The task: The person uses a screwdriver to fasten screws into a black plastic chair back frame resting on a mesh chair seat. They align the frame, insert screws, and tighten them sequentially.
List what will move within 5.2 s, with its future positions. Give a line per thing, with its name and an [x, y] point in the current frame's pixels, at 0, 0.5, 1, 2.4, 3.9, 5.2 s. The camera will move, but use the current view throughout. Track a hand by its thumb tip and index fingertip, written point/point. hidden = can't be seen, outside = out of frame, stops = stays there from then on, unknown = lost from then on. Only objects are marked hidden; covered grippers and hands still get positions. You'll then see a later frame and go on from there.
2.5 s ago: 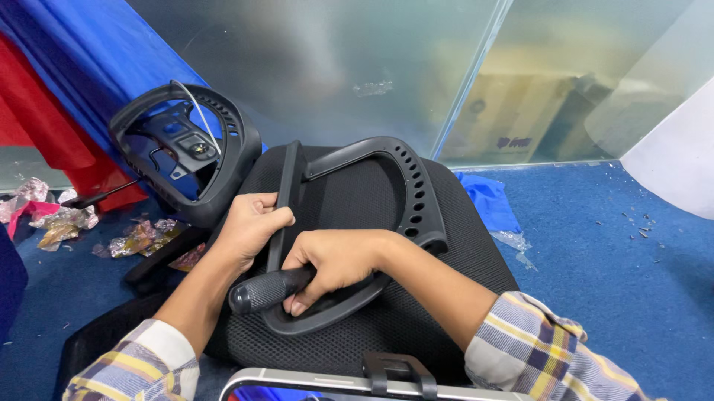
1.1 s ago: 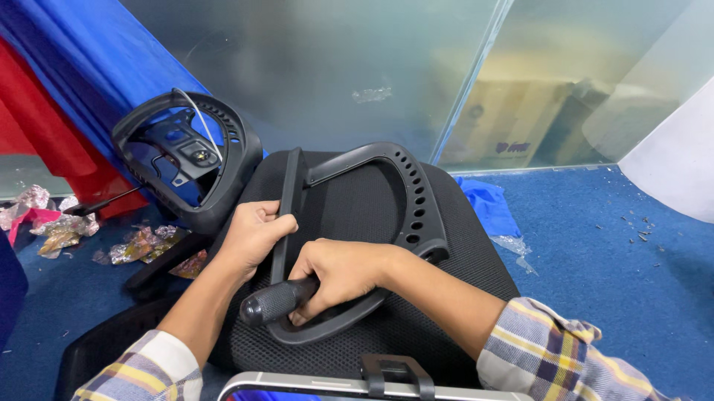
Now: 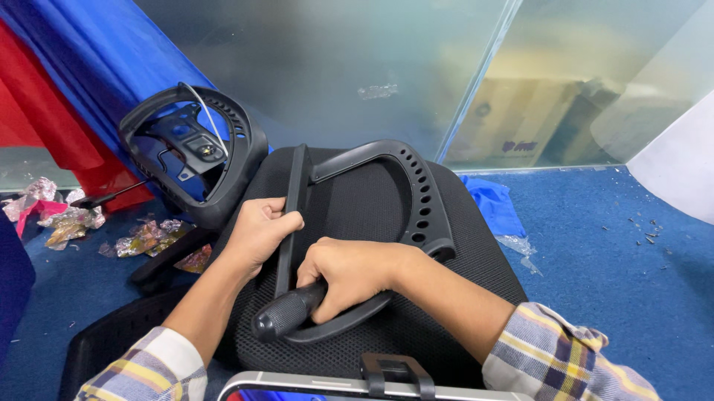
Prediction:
black-handled screwdriver: [292, 309] [288, 292] [284, 285] [283, 282] [298, 201] [278, 226]
right hand: [319, 322]/[318, 310] [307, 323]/[308, 311] [305, 323]/[305, 310] [304, 320]/[299, 308] [292, 232]/[283, 174] [285, 263]/[258, 236]

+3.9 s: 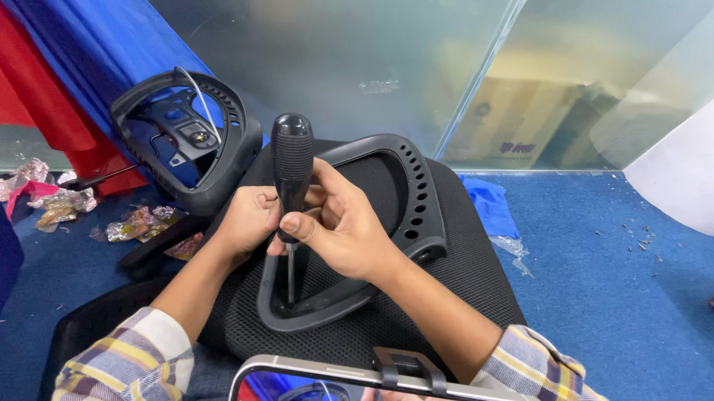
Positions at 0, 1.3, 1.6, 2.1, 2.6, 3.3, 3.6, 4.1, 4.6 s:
black-handled screwdriver: [292, 189] [271, 213] [276, 225] [294, 206] [293, 197] [285, 214] [282, 203] [287, 218] [269, 212]
left hand: [302, 213]/[306, 207] [292, 202]/[293, 206] [296, 212]/[296, 213] [289, 199]/[287, 215] [296, 214]/[293, 218] [297, 224]/[295, 217] [296, 230]/[290, 218] [292, 211]/[293, 219] [284, 212]/[286, 210]
right hand: [285, 220]/[278, 161] [277, 251]/[251, 223] [271, 288]/[269, 239] [256, 266]/[269, 207] [291, 227]/[264, 199] [267, 290]/[261, 239] [285, 237]/[271, 236] [264, 283]/[272, 233] [268, 259]/[259, 243]

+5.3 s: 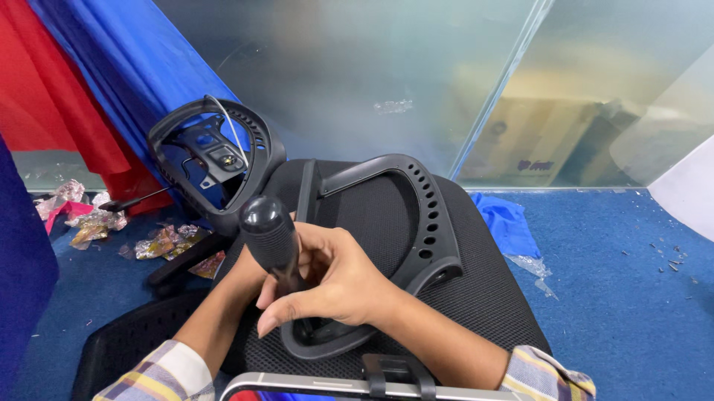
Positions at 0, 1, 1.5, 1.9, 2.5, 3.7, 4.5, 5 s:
black-handled screwdriver: [277, 251] [256, 265] [283, 239] [265, 252] [263, 242] [271, 219] [269, 229] [271, 232]
left hand: [302, 237]/[306, 236] [307, 238]/[307, 242] [308, 236]/[304, 241] [305, 235]/[304, 242] [305, 231]/[305, 241] [309, 238]/[310, 235] [309, 236]/[318, 215] [313, 242]/[311, 235]
right hand: [275, 320]/[267, 269] [264, 334]/[249, 288] [284, 285]/[258, 282] [272, 320]/[255, 291] [276, 295]/[257, 279] [281, 259]/[261, 237] [281, 274]/[267, 256] [274, 289]/[305, 262]

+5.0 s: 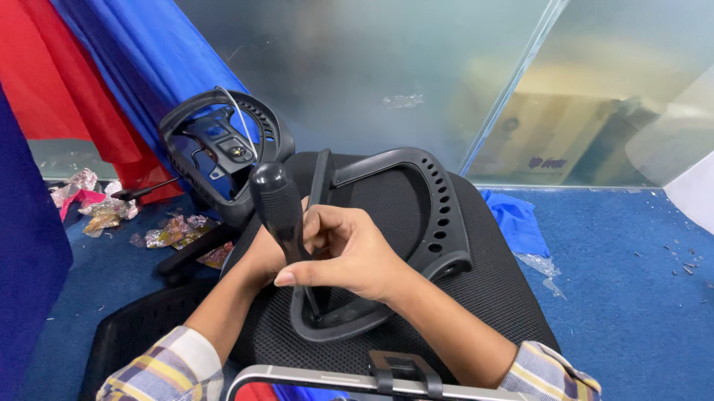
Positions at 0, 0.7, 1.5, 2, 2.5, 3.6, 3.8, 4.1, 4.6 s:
black-handled screwdriver: [284, 223] [367, 184] [340, 194] [343, 191] [344, 190] [384, 177] [385, 163] [354, 212] [358, 245]
black plastic chair frame with holes: [446, 233] [445, 232] [445, 232] [445, 232] [445, 232] [445, 232] [445, 232] [434, 252] [441, 217]
left hand: [323, 234]/[320, 227] [300, 159]/[350, 187] [306, 158]/[345, 207] [305, 161]/[344, 201] [309, 162]/[342, 205] [344, 198]/[349, 181] [343, 204]/[337, 183] [320, 190]/[309, 178] [322, 249]/[289, 254]
right hand: [286, 279]/[317, 253] [331, 193]/[337, 184] [318, 224]/[327, 232] [327, 217]/[330, 224] [325, 204]/[325, 213] [347, 193]/[350, 190] [344, 181]/[348, 180] [356, 243]/[360, 229] [370, 285]/[369, 276]

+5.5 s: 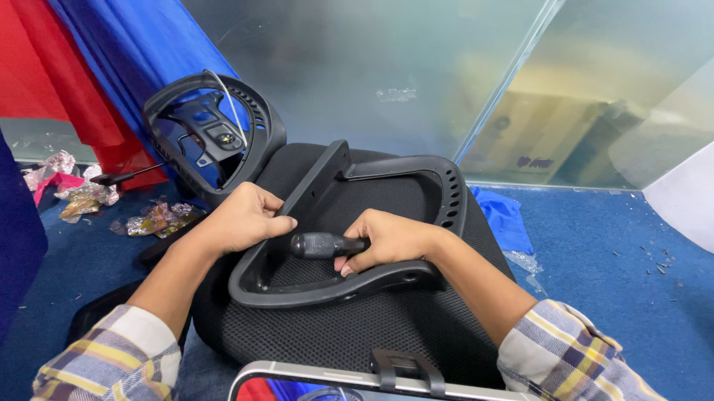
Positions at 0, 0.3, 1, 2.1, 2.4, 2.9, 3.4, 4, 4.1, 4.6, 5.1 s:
black-handled screwdriver: [329, 245] [323, 242] [318, 240] [322, 242] [328, 242] [331, 239] [332, 236] [333, 235] [330, 237] [333, 237] [349, 156]
left hand: [291, 226]/[286, 231] [292, 225]/[276, 235] [294, 227]/[279, 236] [291, 230]/[272, 229] [294, 238]/[311, 228] [287, 228]/[293, 222] [303, 232]/[312, 221] [315, 228]/[304, 214] [308, 215]/[294, 205] [300, 222]/[272, 231] [299, 224]/[272, 233]
right hand: [349, 274]/[340, 269] [343, 280]/[336, 272] [336, 283]/[335, 274] [344, 282]/[341, 276] [347, 281]/[342, 266] [347, 280]/[349, 268] [345, 280]/[355, 267] [344, 280]/[357, 268] [343, 280]/[356, 265] [349, 277]/[355, 262] [340, 177]/[326, 159]

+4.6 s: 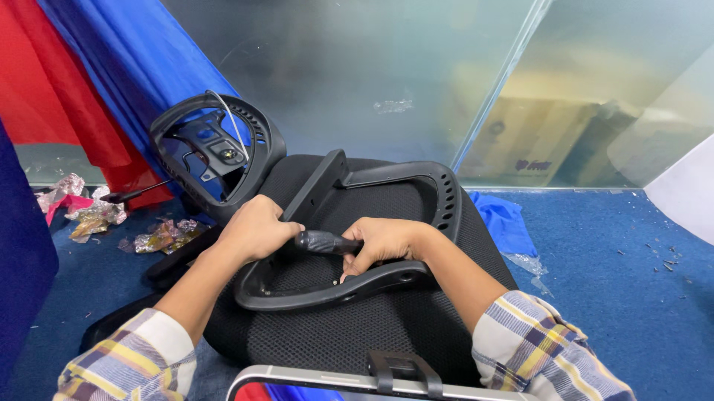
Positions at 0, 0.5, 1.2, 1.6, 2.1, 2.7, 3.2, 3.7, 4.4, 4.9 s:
black-handled screwdriver: [331, 243] [343, 164] [338, 179] [335, 181] [335, 183] [350, 186] [362, 188] [358, 193] [350, 195] [343, 195]
right hand: [349, 281]/[354, 266] [335, 184]/[321, 168] [327, 204]/[320, 173] [326, 206]/[319, 174] [319, 218]/[325, 187] [313, 235]/[375, 115] [344, 182]/[388, 134] [370, 156]/[381, 129] [359, 145]/[360, 137] [348, 153]/[349, 135]

